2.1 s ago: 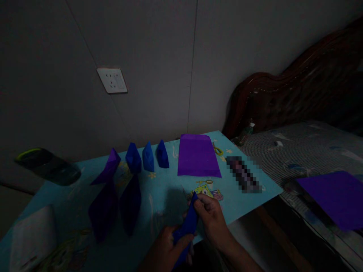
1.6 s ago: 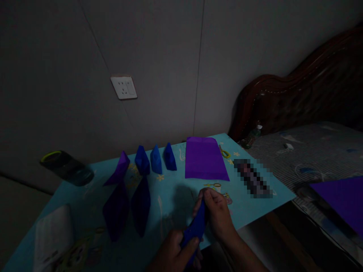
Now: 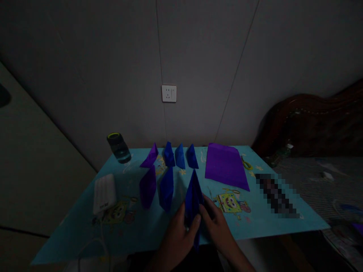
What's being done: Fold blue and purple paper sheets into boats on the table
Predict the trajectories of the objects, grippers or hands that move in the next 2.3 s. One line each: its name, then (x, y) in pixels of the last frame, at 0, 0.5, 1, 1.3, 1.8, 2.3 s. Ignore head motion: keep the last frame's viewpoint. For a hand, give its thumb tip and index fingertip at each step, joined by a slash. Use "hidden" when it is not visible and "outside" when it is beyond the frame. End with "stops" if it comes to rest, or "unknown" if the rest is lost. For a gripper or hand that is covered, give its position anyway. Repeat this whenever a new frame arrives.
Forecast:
dark blue paper boat: (193, 202) (198, 210) (193, 200) (187, 192) (188, 196) (188, 196)
left hand: (198, 214)/(192, 199) (191, 203)/(191, 197) (186, 205)/(179, 192) (177, 205)/(178, 204) (162, 196)/(166, 197) (152, 196)/(157, 197)
right hand: (199, 205)/(197, 193) (202, 203)/(196, 196) (196, 194)/(192, 184) (192, 187)/(192, 178) (200, 186)/(199, 181) (173, 162)/(174, 161)

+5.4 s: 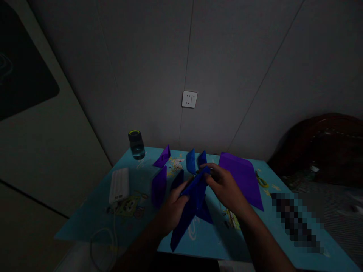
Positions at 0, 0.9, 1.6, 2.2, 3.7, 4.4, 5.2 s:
dark blue paper boat: (204, 212) (204, 212) (204, 212) (204, 212) (204, 212) (199, 202) (198, 196)
dark blue paper boat: (190, 202) (191, 198) (204, 193) (187, 177) (173, 153) (181, 159) (181, 159)
left hand: (188, 194)/(191, 179) (192, 191)/(194, 182) (192, 213)/(193, 213) (180, 198)/(181, 198) (165, 214)/(172, 205) (172, 217)/(176, 206) (178, 219)/(179, 209)
right hand: (203, 174)/(198, 167) (205, 174)/(200, 166) (219, 164)/(220, 171) (202, 183)/(203, 170) (179, 162)/(180, 167) (194, 181)/(191, 178) (201, 220)/(199, 212)

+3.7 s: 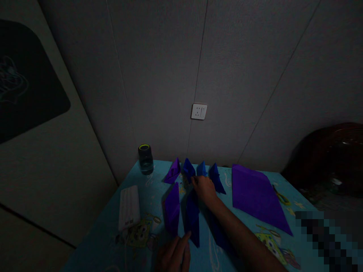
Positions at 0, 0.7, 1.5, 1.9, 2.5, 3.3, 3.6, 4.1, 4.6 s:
dark blue paper boat: (216, 229) (220, 227) (216, 218) (212, 217) (211, 215) (217, 218) stops
purple paper sheet: (257, 196) (257, 196) (257, 196) (257, 196) (257, 196) (260, 196) (264, 193) (259, 206) (249, 231)
left hand: (184, 244)/(190, 233) (193, 249)/(196, 234) (201, 252)/(199, 237) (203, 254)/(201, 242) (203, 248)/(202, 237) (201, 259)/(203, 243) (200, 259)/(203, 243) outside/(220, 216) (196, 235)/(197, 215)
right hand: (193, 178)/(192, 183) (213, 202)/(208, 198) (226, 251)/(220, 239) (220, 250)/(213, 239) (218, 242)/(211, 231) (255, 216)/(250, 203) (267, 218)/(259, 209) unknown

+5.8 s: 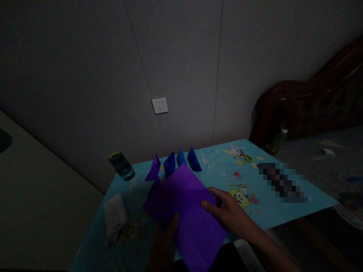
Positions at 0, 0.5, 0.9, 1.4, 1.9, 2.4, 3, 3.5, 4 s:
purple paper sheet: (188, 215) (222, 238) (225, 223) (253, 202) (241, 203) (237, 202) (233, 204) (238, 224) (247, 211)
left hand: (179, 223)/(177, 214) (193, 235)/(193, 228) (197, 213)/(196, 209) (227, 210)/(241, 194) (239, 212)/(235, 196) (238, 216)/(237, 204) (231, 210)/(232, 203) (231, 253)/(233, 229) (215, 216)/(230, 202)
right hand: (200, 202)/(195, 194) (220, 219)/(213, 216) (238, 201)/(228, 181) (251, 188)/(252, 187) (250, 202)/(235, 193) (252, 227)/(237, 205) (238, 196)/(230, 191) (268, 236)/(248, 226) (255, 192)/(250, 192)

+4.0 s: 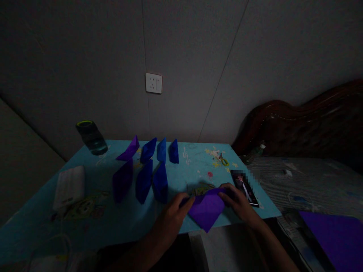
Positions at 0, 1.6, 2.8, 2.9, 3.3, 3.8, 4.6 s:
purple paper sheet: (207, 209) (204, 197) (198, 209) (198, 207) (212, 192) (208, 204) (206, 206)
left hand: (177, 207)/(195, 197) (199, 202)/(200, 193) unknown
right hand: (220, 193)/(216, 192) (205, 189)/(209, 183) (203, 189)/(199, 190) (204, 186)/(202, 186) (220, 173)/(213, 175) (212, 182)/(210, 184) (212, 185)/(211, 188)

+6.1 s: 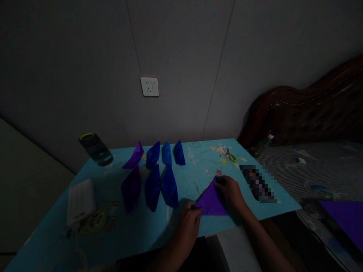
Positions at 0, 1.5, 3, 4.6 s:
purple paper sheet: (211, 202) (222, 232) (178, 179) (163, 198)
left hand: (198, 215)/(207, 211) (201, 212)/(203, 214) (173, 198)/(175, 193) (153, 205)/(158, 212)
right hand: (215, 183)/(216, 180) (247, 230)/(236, 222) (183, 208)/(175, 197) unknown

